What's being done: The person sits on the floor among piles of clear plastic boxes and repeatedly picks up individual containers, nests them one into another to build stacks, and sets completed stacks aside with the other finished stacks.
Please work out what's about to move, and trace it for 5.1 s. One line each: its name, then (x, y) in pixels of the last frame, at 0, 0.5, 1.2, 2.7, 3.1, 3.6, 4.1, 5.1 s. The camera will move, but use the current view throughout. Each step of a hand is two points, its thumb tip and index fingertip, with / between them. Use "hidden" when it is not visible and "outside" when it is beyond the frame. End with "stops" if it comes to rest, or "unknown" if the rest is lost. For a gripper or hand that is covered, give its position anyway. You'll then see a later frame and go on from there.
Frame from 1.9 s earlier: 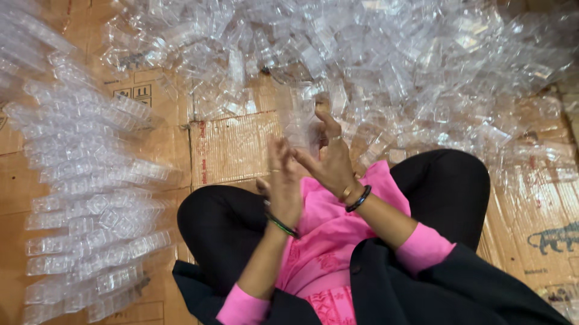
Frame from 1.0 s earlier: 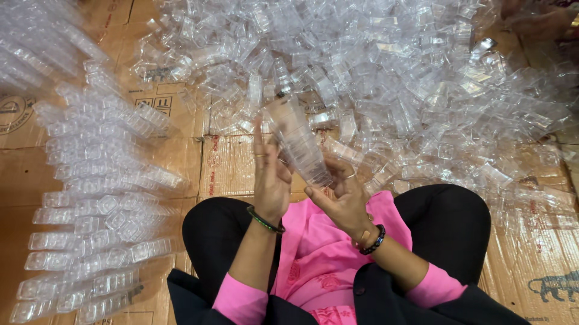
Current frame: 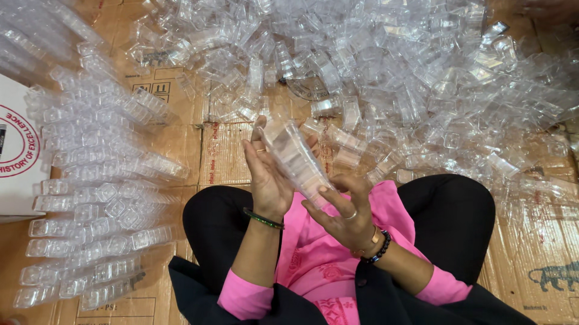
stack of clear plastic boxes: (299, 162) (296, 164) (296, 167) (187, 278) (147, 313) (113, 289) (129, 283) (129, 283)
left hand: (245, 146)/(275, 126) (257, 148)/(261, 119) (243, 154)/(255, 136) (159, 260)/(178, 238) (135, 305)/(144, 292) (129, 264)/(142, 260) (232, 171)/(221, 157) (300, 145)/(290, 134)
right hand: (307, 203)/(323, 188) (320, 210)/(321, 177) (311, 214)/(327, 190) (181, 221)/(171, 221) (243, 196)/(240, 189) (298, 170)/(300, 165) (300, 139)/(297, 122) (304, 102)/(320, 86)

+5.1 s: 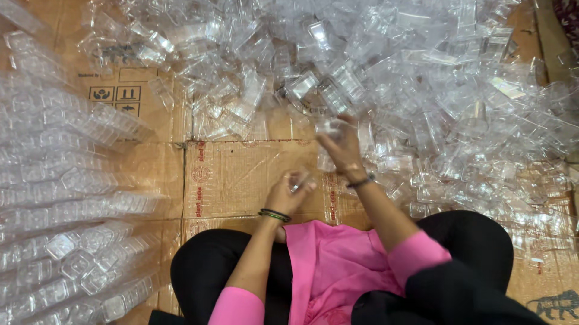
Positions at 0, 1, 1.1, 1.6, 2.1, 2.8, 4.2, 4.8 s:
stack of clear plastic boxes: (299, 181) (284, 165) (303, 173) (361, 223) (428, 268) (418, 302) (370, 275) (377, 303)
left hand: (311, 184)/(297, 168) (296, 179)/(277, 160) (308, 195)/(292, 169) (351, 246)/(335, 218) (342, 268)/(357, 271) outside/(386, 296) (350, 286)/(367, 258) outside/(341, 289)
right hand: (318, 135)/(338, 117) (330, 123)/(326, 118) (340, 147)/(334, 141) (369, 226)/(385, 196) (452, 292)/(460, 235) outside/(448, 241) (386, 294)/(372, 253) (402, 311)/(411, 261)

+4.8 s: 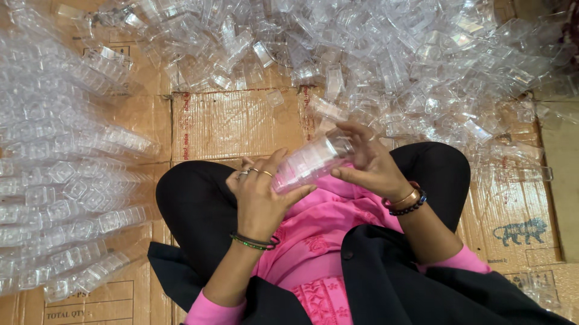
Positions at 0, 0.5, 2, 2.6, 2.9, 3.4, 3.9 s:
stack of clear plastic boxes: (312, 162) (315, 165) (307, 145) (319, 160) (314, 158) (307, 167) (309, 169)
left hand: (313, 189)/(281, 151) (318, 193)/(296, 148) (313, 179)/(300, 149) (310, 186)/(286, 152) (301, 179)/(300, 163) (282, 170)/(319, 178) (283, 167)/(308, 169)
right hand: (336, 172)/(338, 123) (338, 174)/(346, 125) (330, 157)/(326, 123) (342, 167)/(344, 136) (346, 150)/(339, 120) (341, 132)/(325, 114) (333, 133)/(323, 127)

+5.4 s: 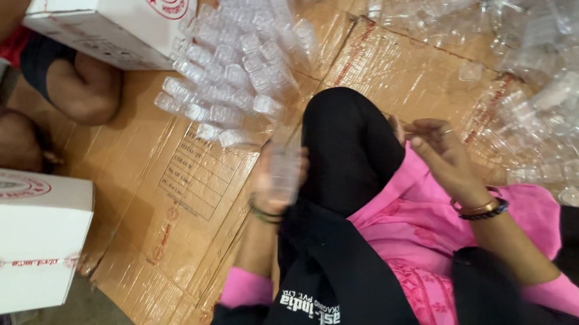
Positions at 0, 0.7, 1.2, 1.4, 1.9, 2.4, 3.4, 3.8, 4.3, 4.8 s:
stack of clear plastic boxes: (283, 167) (231, 145) hidden hidden hidden hidden hidden hidden hidden hidden
left hand: (270, 147)/(302, 153) (240, 148)/(250, 145) (290, 90)/(303, 99) outside outside outside outside outside outside outside
right hand: (417, 144)/(418, 127) (440, 146)/(442, 135) (560, 123)/(567, 113) outside outside outside (408, 68)/(408, 50) (410, 73)/(407, 57) (413, 83)/(407, 70) (446, 87)/(445, 73)

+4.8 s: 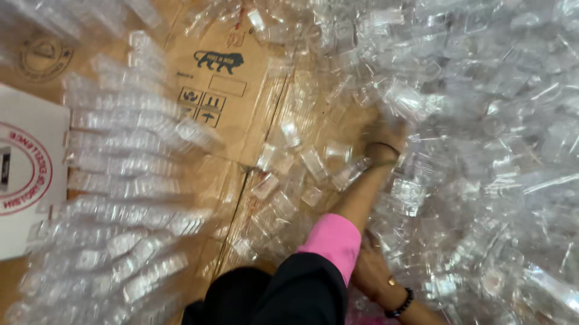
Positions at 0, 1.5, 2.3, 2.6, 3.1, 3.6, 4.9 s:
left hand: (407, 129)/(401, 127) (259, 151)/(244, 136) (310, 230)/(288, 217) (333, 272)/(330, 258) outside outside outside
right hand: (342, 262)/(338, 242) outside outside outside outside outside/(435, 291) outside

